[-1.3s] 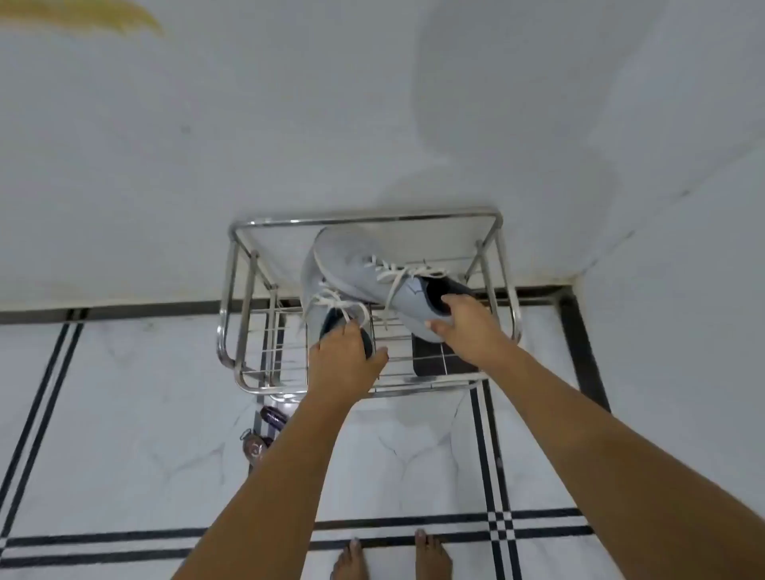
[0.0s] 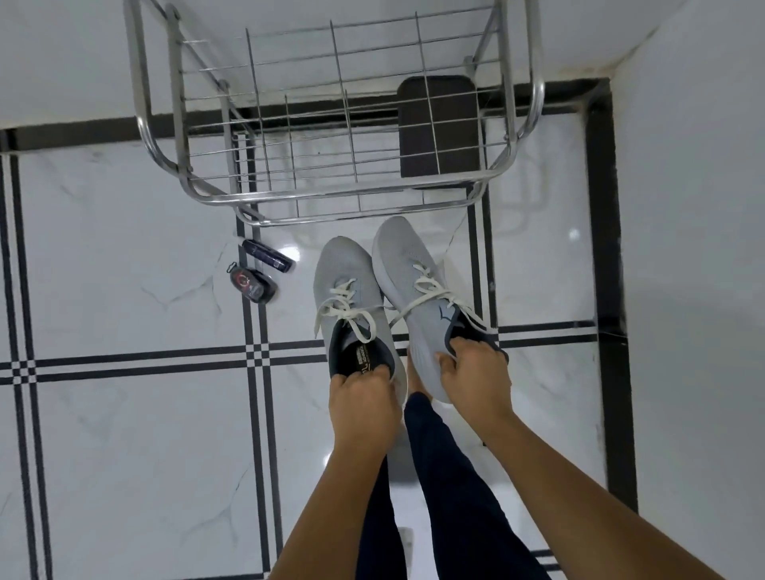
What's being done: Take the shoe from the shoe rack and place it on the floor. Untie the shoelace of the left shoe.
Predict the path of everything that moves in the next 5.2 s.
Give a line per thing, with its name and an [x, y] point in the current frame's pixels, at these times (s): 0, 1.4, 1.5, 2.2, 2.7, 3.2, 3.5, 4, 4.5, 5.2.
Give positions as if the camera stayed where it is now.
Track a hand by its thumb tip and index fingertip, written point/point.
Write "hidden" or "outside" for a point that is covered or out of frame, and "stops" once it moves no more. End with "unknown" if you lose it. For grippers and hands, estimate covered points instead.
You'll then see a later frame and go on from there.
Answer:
grey sneaker (left foot): [354, 313] [352, 293] stops
grey sneaker (right foot): [428, 301] [398, 284] stops
white shoelace: [345, 309] [352, 283] [352, 280] [353, 283] [349, 279] [348, 281] [351, 281] [352, 278] stops
left hand: [391, 416]/[386, 412] [351, 295]/[343, 282] [351, 289]/[341, 275] [352, 289]/[348, 276] [350, 289]/[348, 283] [350, 288]/[346, 289] [343, 287]/[335, 283] [347, 295]/[339, 288] [339, 296]/[342, 296] [340, 295]/[343, 294]
right hand: [445, 351]/[453, 364] [384, 284]/[391, 298] [367, 278]/[369, 277] [380, 278]/[384, 288] [354, 287]/[353, 282] [352, 287]/[352, 287] [355, 277]/[356, 278] [352, 293]/[361, 274] [357, 287]/[352, 274] [349, 284]/[352, 276]

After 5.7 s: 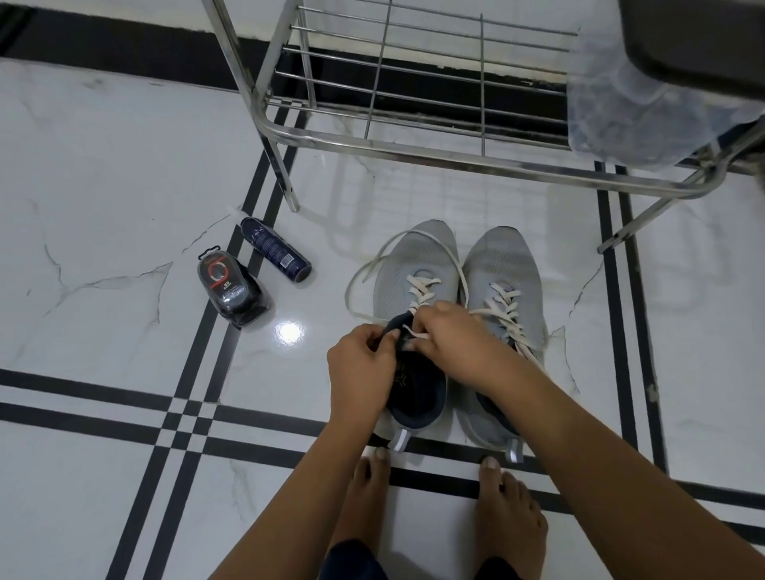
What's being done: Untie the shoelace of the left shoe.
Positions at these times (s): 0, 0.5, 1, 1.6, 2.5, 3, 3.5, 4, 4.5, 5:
left hand: [390, 325]/[394, 330] [393, 325]/[393, 325] [390, 328]/[394, 322] [414, 341]/[415, 331] [373, 304]/[369, 302] [355, 279]/[363, 288] [385, 286]/[387, 290] [420, 324]/[413, 307] [381, 318]/[384, 318] [382, 314]/[382, 321]
right hand: [403, 336]/[413, 325] [408, 334]/[414, 329] [410, 337]/[414, 330] [427, 338]/[440, 333] [451, 326]/[452, 339] [452, 330]/[450, 342] [448, 330]/[448, 342] [437, 318]/[443, 336] [402, 322]/[408, 299] [402, 325]/[405, 305]

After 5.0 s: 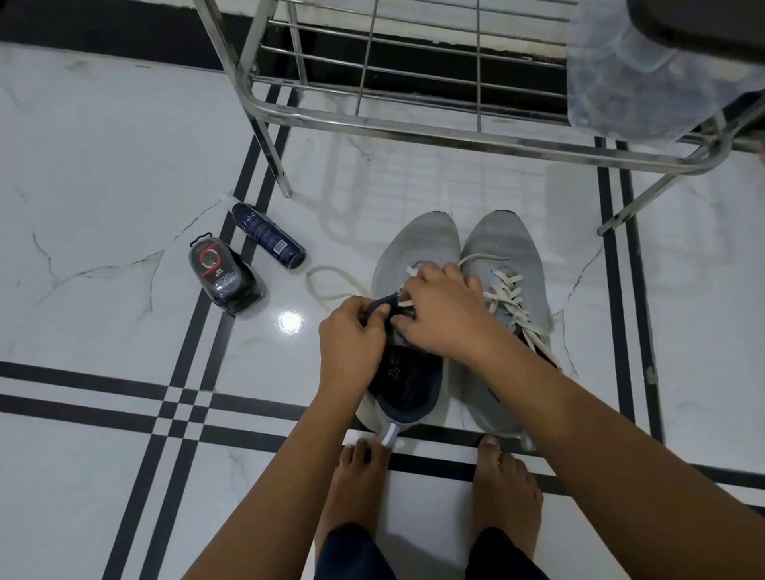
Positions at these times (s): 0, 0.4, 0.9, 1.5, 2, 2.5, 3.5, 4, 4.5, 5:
white shoelace: [409, 285] [415, 285] [417, 286] [427, 289] [413, 289] [412, 286] [407, 291] [417, 295] stops
left hand: [378, 299]/[378, 306] [378, 299]/[380, 305] [380, 300]/[380, 305] [385, 301]/[380, 294] [376, 287]/[355, 277] [381, 266]/[388, 271] [416, 308]/[401, 301] [428, 316]/[410, 293] [400, 290]/[363, 250] [373, 304]/[375, 305]
right hand: [398, 310]/[402, 290] [409, 287]/[420, 288] [408, 301]/[422, 294] [467, 257]/[468, 261] [439, 311]/[444, 312] [433, 308]/[444, 312] [430, 314]/[440, 318] [435, 310]/[448, 320] [431, 307]/[448, 308] [455, 310]/[461, 290]

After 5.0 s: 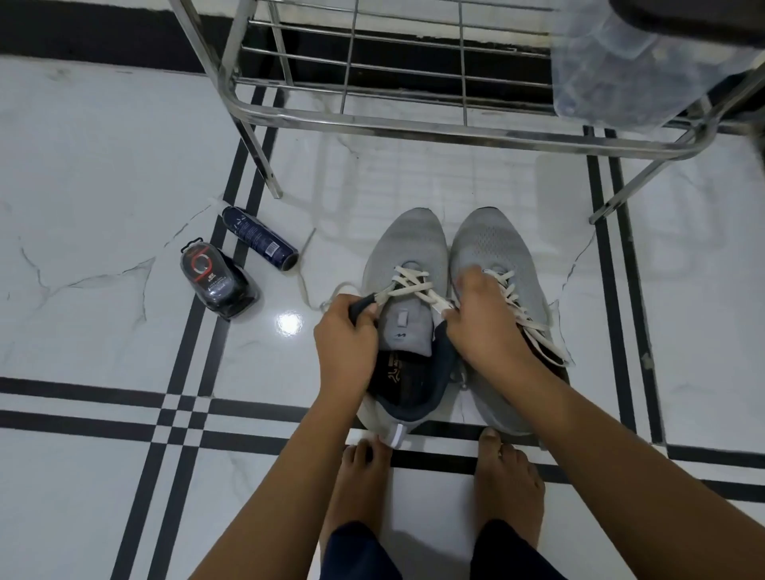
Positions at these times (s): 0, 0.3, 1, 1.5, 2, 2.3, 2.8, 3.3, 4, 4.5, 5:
left hand: [367, 301]/[370, 302] [371, 297]/[370, 307] [373, 299]/[373, 306] [371, 300]/[370, 308] [373, 301]/[373, 304] [376, 300]/[374, 298] [376, 299]/[375, 303] [380, 300]/[379, 306] [405, 300]/[404, 269] [355, 279]/[353, 247] [379, 243]/[368, 260]
right hand: [449, 304]/[455, 283] [413, 281]/[416, 275] [394, 295]/[396, 281] [416, 269]/[426, 272] [414, 266]/[415, 275] [397, 300]/[406, 291] [435, 246]/[441, 255] [456, 240]/[453, 249] [423, 300]/[447, 282] [438, 300]/[435, 307] [439, 295]/[436, 302]

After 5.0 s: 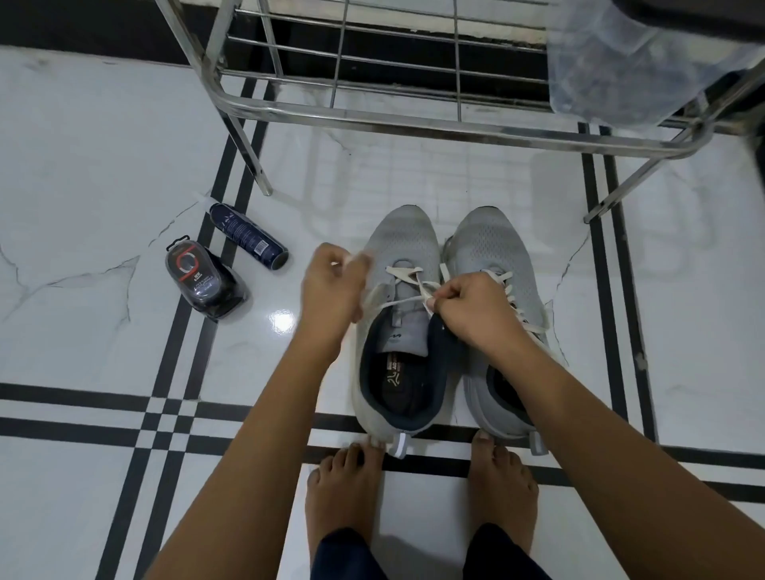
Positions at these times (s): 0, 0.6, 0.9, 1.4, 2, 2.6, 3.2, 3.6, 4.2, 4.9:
white shoelace: [406, 282] [408, 283] [409, 280] [408, 281] [384, 287] [400, 273] [402, 284] [391, 284] [403, 280] [417, 270]
left hand: [370, 243]/[358, 260] [398, 258]/[376, 252] [363, 248]/[372, 259] [362, 288]/[365, 277] [373, 290]/[380, 285] [364, 292]/[374, 287] [364, 295]/[375, 289] [367, 296]/[377, 291] [373, 297]/[381, 283] [398, 271]/[403, 251]
right hand: [431, 296]/[428, 303] [433, 297]/[430, 306] [435, 297]/[431, 308] [447, 293]/[448, 304] [408, 324]/[408, 304] [417, 244]/[409, 251] [437, 217]/[450, 241] [396, 289]/[405, 284] [410, 272]/[410, 273] [427, 276]/[449, 258]

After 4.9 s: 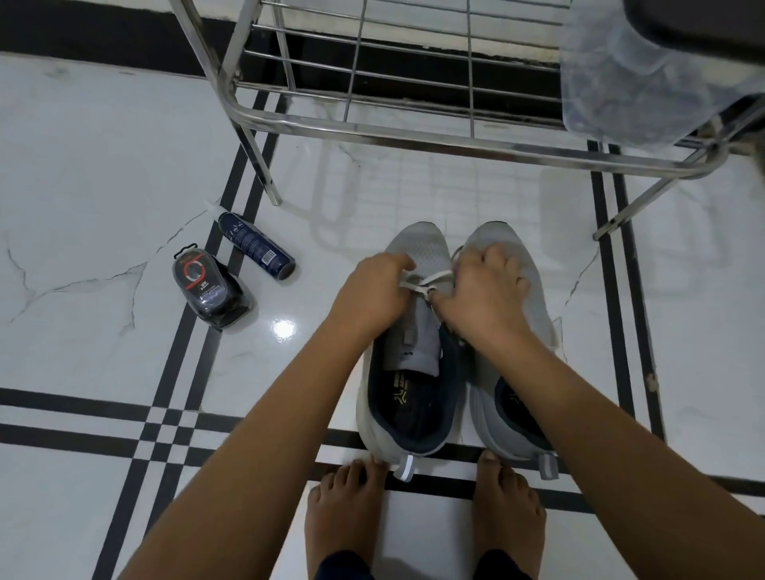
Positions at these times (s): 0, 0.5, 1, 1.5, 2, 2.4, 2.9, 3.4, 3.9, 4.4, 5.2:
grey sneaker (left foot): [412, 342] [422, 341] [421, 348] [423, 349] [424, 348] [423, 349] [420, 349] [417, 352] [416, 353] [407, 360] [412, 352]
white shoelace: [424, 283] [440, 279] [420, 292] [419, 294] [418, 294] [415, 297] [412, 293] [410, 295] [407, 294] [387, 300] [391, 297]
left hand: [405, 284]/[410, 264] [427, 294]/[414, 287] [386, 278]/[389, 257] [360, 237]/[362, 243] [403, 264]/[381, 260] [360, 236]/[361, 256] [386, 270]/[393, 278] [376, 299]/[366, 290] [339, 262]/[336, 252] [367, 310]/[346, 304] [388, 312]/[373, 310]
right hand: [434, 291]/[456, 272] [439, 300]/[445, 307] [437, 308]/[443, 319] [437, 306]/[443, 319] [434, 303]/[437, 314] [431, 306]/[437, 314] [430, 304]/[434, 313] [422, 305]/[423, 303] [432, 307]/[433, 318] [381, 327]/[390, 323] [402, 314]/[407, 321]

